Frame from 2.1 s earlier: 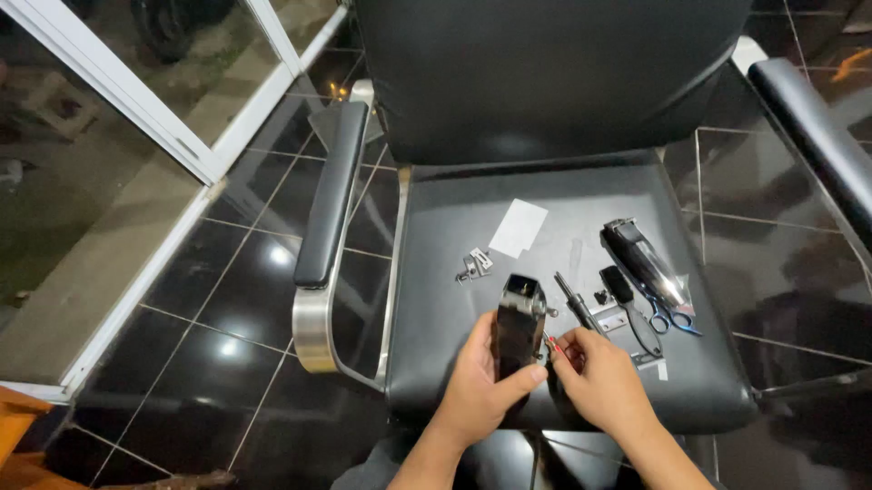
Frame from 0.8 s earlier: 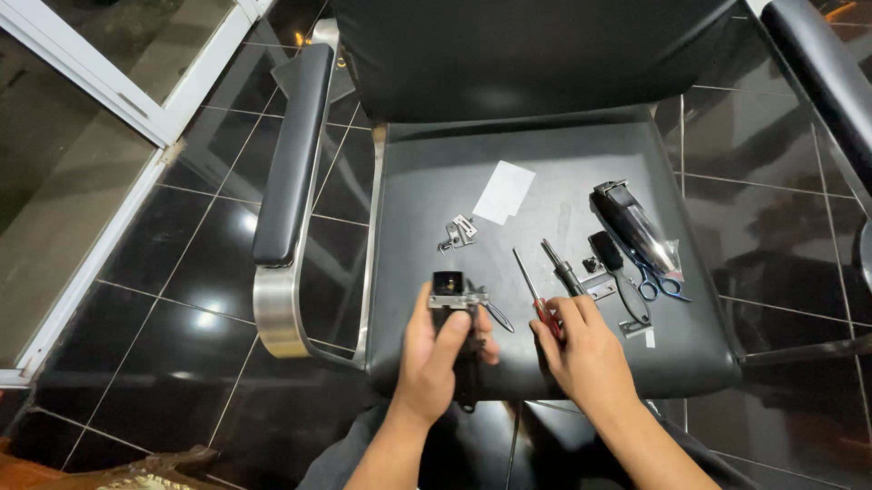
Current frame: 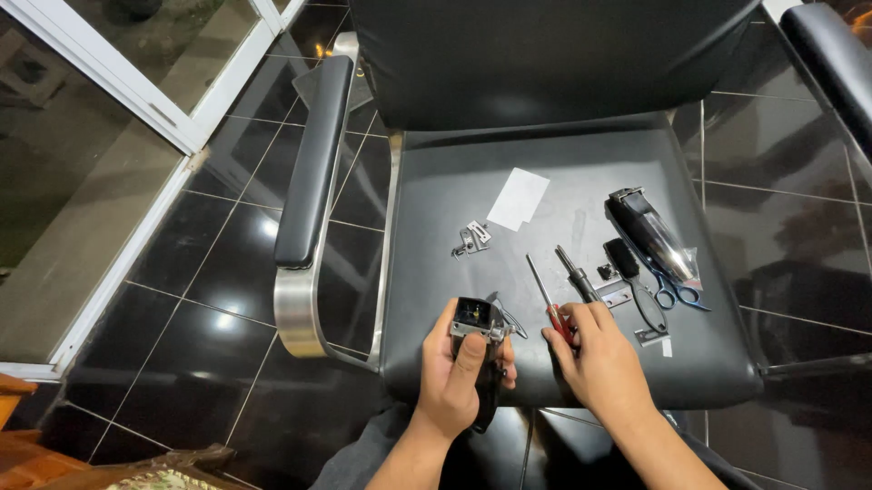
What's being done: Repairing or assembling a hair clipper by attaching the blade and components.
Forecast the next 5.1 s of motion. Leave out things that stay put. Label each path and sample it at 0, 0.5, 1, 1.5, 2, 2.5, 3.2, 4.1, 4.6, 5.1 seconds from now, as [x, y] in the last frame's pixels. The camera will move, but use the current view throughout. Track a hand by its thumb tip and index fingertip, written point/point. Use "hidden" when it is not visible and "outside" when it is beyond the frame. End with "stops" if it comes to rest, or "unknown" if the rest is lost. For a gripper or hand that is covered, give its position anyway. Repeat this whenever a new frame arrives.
black hair clipper body with open head: [480, 354] [443, 334] [437, 326] [435, 327] [421, 332] [435, 328] [497, 336] [493, 338] stops
small black plastic clipper part: [458, 252] [458, 252] [458, 252] [458, 252] [455, 282] [452, 310] [538, 307] [536, 327] stops
left hand: [476, 337]/[493, 332] [412, 307]/[447, 298] [467, 329]/[444, 292] [460, 320]/[438, 290] [444, 319]/[422, 288] [458, 322]/[438, 294] [524, 340]/[507, 304] [527, 330]/[498, 295] [525, 334]/[502, 302] [522, 334]/[493, 292]
right hand: [547, 334]/[561, 315] [546, 333]/[561, 314] [546, 335]/[561, 316] [503, 314]/[502, 290] [474, 290]/[467, 248] [497, 322]/[494, 287] [550, 313]/[551, 302] [547, 335]/[543, 318] [545, 329]/[540, 316] [545, 328]/[542, 313]

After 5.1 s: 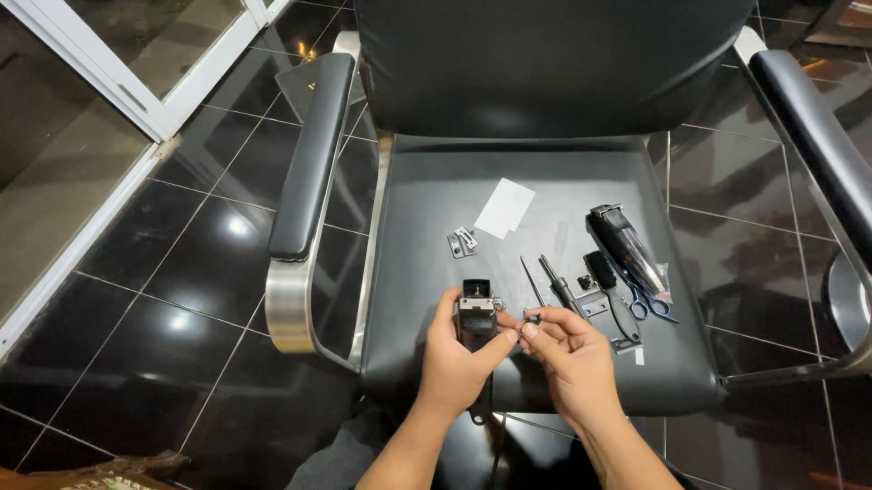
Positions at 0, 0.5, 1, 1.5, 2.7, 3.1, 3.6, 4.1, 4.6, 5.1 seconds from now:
black hair clipper body with open head: [477, 335] [477, 331] [497, 341] [498, 341] [518, 369] stops
small black plastic clipper part: [533, 320] [526, 320] hidden hidden hidden [530, 352] [535, 351] [534, 352] [555, 337] [573, 324]
left hand: [511, 332]/[485, 291] [504, 329]/[481, 290] [515, 357]/[504, 312] [528, 351]/[507, 306] [526, 358]/[538, 337] [523, 355]/[533, 340] [528, 355]/[529, 336] [527, 356]/[530, 335] [513, 329]/[541, 334] [509, 327]/[532, 332]
right hand: [531, 329]/[528, 315] [527, 332]/[521, 322] [537, 332]/[529, 335] [570, 331]/[567, 328] [557, 369]/[541, 353] [544, 371]/[539, 350] [550, 363]/[550, 349] [547, 364]/[549, 352] [565, 335]/[564, 326] [576, 333]/[582, 302]

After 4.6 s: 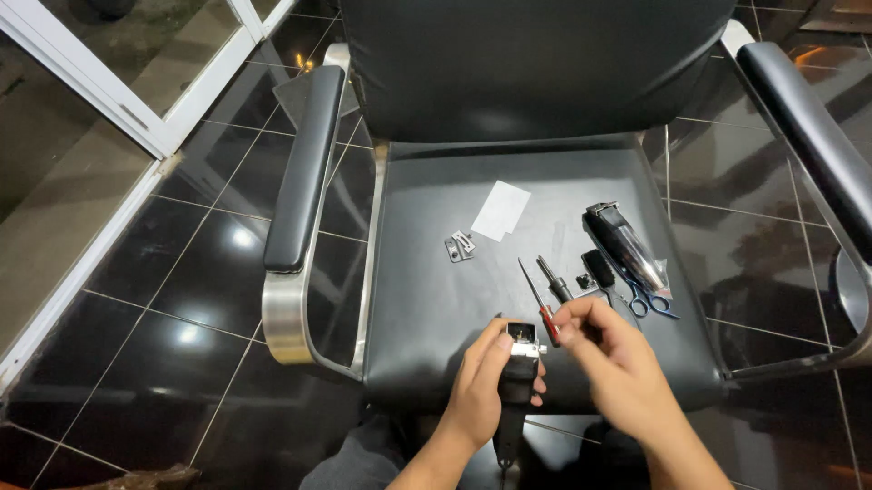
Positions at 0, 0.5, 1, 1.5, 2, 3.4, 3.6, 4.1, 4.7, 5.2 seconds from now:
black hair clipper body with open head: [516, 381] [512, 378] [513, 379] [509, 370] [511, 372] [491, 360] [487, 357] [491, 360] stops
small black plastic clipper part: [546, 341] [565, 328] [559, 335] [549, 332] [548, 329] [534, 346] stops
left hand: [506, 333]/[536, 338] [503, 332]/[527, 336] [512, 339]/[528, 334] [532, 354]/[526, 333] [534, 355]/[529, 335] [528, 354]/[504, 322] [523, 352]/[501, 321] [527, 356]/[505, 325] stops
right hand: [559, 338]/[559, 329] [569, 335]/[574, 304] [557, 350]/[556, 324] [551, 351]/[542, 318] [557, 339]/[553, 318] [552, 357]/[551, 342] [548, 356]/[544, 332] [541, 350]/[535, 347] [544, 350]/[537, 348] [547, 358]/[543, 346]

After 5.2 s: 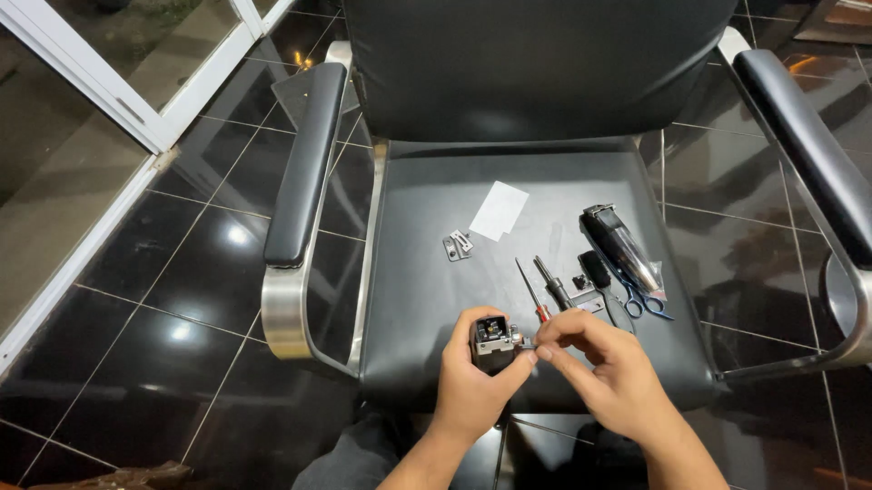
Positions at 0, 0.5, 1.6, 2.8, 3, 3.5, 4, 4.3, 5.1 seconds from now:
black hair clipper body with open head: [493, 357] [506, 359] [515, 370] [517, 374] [517, 374] [517, 374] stops
small black plastic clipper part: [530, 347] [534, 351] [535, 371] [536, 380] [536, 380] [534, 377] stops
left hand: [531, 355]/[505, 322] [543, 364]/[518, 329] [533, 385]/[525, 340] [533, 395]/[529, 347] [532, 394]/[529, 346] [532, 391]/[528, 347] [527, 389]/[526, 346] stops
right hand: [546, 355]/[542, 344] [557, 359]/[570, 339] [554, 385]/[569, 358] [555, 397]/[571, 368] [557, 395]/[568, 364] [554, 393]/[569, 363] [554, 387]/[576, 362] [551, 387]/[575, 363] [546, 387]/[588, 373]

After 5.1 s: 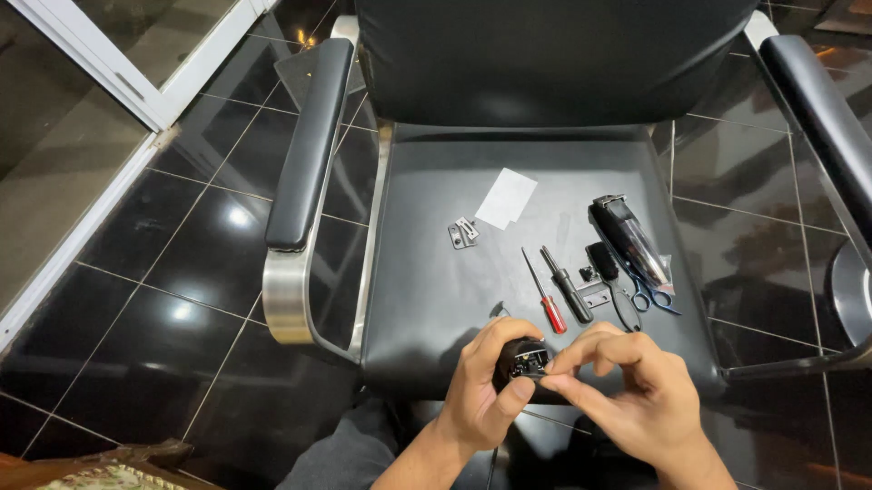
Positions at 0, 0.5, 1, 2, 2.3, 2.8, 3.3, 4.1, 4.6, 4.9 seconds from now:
small black plastic clipper part: [537, 370] [537, 370] [532, 365] [527, 362] [526, 362] [526, 360] [526, 360] [526, 358] [529, 350] hidden
left hand: [534, 383]/[533, 339] [532, 379]/[536, 341] [524, 376]/[530, 340] [522, 375]/[525, 332] [520, 374]/[525, 333] [520, 373]/[524, 333] [522, 374]/[525, 335] [523, 369]/[526, 334] [524, 351]/[532, 340] [511, 326]/[530, 334]
right hand: [554, 384]/[598, 371] [553, 381]/[589, 371] [545, 374]/[571, 351] [537, 374]/[542, 357] [535, 377]/[541, 357] [536, 373]/[542, 358] [537, 374]/[543, 355] [538, 372]/[545, 356] [541, 362]/[546, 341] [533, 336]/[532, 320]

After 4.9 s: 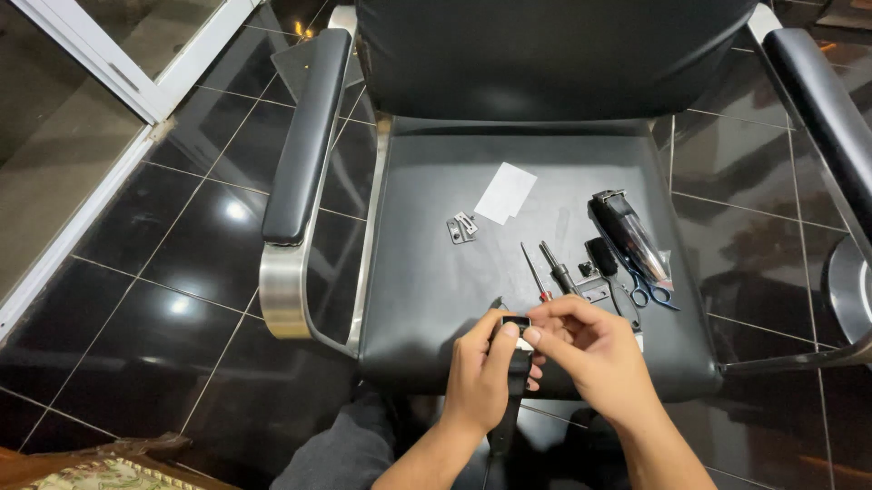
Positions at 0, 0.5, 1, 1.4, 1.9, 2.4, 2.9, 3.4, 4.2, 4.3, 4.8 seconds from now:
black hair clipper body with open head: [515, 374] [512, 374] [509, 372] [492, 372] [465, 361] [454, 343] [451, 329] [454, 308] stops
small slotted silver cutter blade: [465, 223] [465, 223] [465, 223] [465, 223] [465, 223] [464, 245] [474, 245] [504, 277] [578, 355] [581, 361] [582, 386]
left hand: [511, 324]/[531, 332] [507, 318]/[527, 335] [506, 319]/[523, 332] [486, 311]/[504, 328] [449, 291]/[477, 308] [478, 344]/[436, 301] [471, 325]/[429, 282] [467, 313]/[433, 270] [553, 383]/[563, 333] [555, 393]/[569, 344] [538, 407]/[567, 379]
right hand: [534, 334]/[532, 318] [528, 327]/[522, 319] [521, 322]/[517, 316] [520, 302]/[508, 292] [492, 263]/[476, 237] [479, 254]/[474, 232] [496, 268]/[499, 241] [546, 323]/[567, 304] [570, 364]/[567, 344] [568, 372]/[574, 343] [611, 350]/[599, 346]

